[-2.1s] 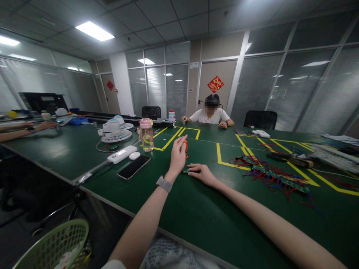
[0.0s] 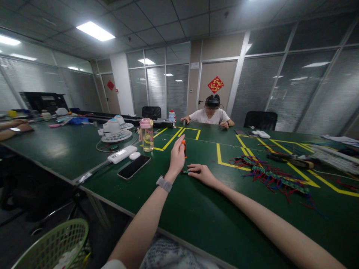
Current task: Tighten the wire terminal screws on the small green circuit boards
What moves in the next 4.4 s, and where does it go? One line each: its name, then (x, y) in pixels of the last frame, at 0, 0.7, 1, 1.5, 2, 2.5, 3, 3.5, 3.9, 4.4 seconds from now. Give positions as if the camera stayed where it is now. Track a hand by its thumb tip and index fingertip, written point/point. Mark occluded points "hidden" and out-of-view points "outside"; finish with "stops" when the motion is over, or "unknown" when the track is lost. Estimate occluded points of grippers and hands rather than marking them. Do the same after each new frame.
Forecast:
left hand: (183, 143)/(185, 135) (184, 143)/(187, 136) (184, 143)/(185, 136) (182, 143)/(185, 136) (189, 145)/(189, 140) (185, 144)/(186, 137) (188, 145)/(188, 141) (184, 143)/(185, 136) (191, 146)/(191, 139) (187, 144)/(190, 136)

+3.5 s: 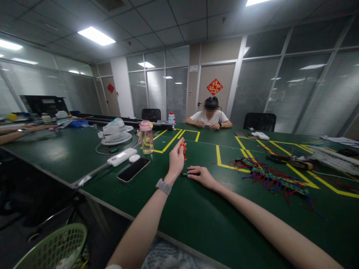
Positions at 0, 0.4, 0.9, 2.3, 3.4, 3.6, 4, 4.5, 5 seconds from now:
left hand: (183, 146)/(184, 138) (190, 148)/(190, 142) (187, 147)/(189, 139) (188, 147)/(194, 142) (189, 148)/(190, 143) (188, 148)/(189, 142) (191, 149)/(195, 144) (184, 145)/(188, 139) (186, 147)/(187, 143)

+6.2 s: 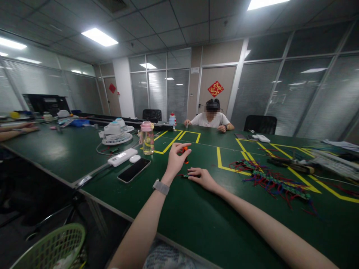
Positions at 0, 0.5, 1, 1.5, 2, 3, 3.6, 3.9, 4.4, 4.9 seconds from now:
orange and black screwdriver: (185, 155) (184, 155) (186, 154) (187, 155) (185, 155) (187, 154) (187, 155) (185, 154) (176, 151) (176, 171)
left hand: (190, 150)/(190, 144) (189, 150)/(188, 144) (186, 148)/(190, 141) (187, 147)/(191, 142) (187, 148)/(188, 143) (188, 148)/(192, 140) (191, 151)/(191, 142) (187, 149)/(187, 139) (175, 145)/(173, 136) (185, 179)/(188, 175)

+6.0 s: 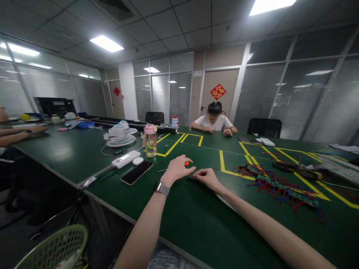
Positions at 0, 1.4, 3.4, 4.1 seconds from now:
small green circuit board with wires: (191, 176) (281, 219) hidden (309, 200)
left hand: (195, 168)/(193, 164) (198, 168)/(195, 166) (199, 171)/(197, 170) (199, 171)/(197, 170)
right hand: (194, 176)/(193, 177) (289, 225)/(287, 224) unknown

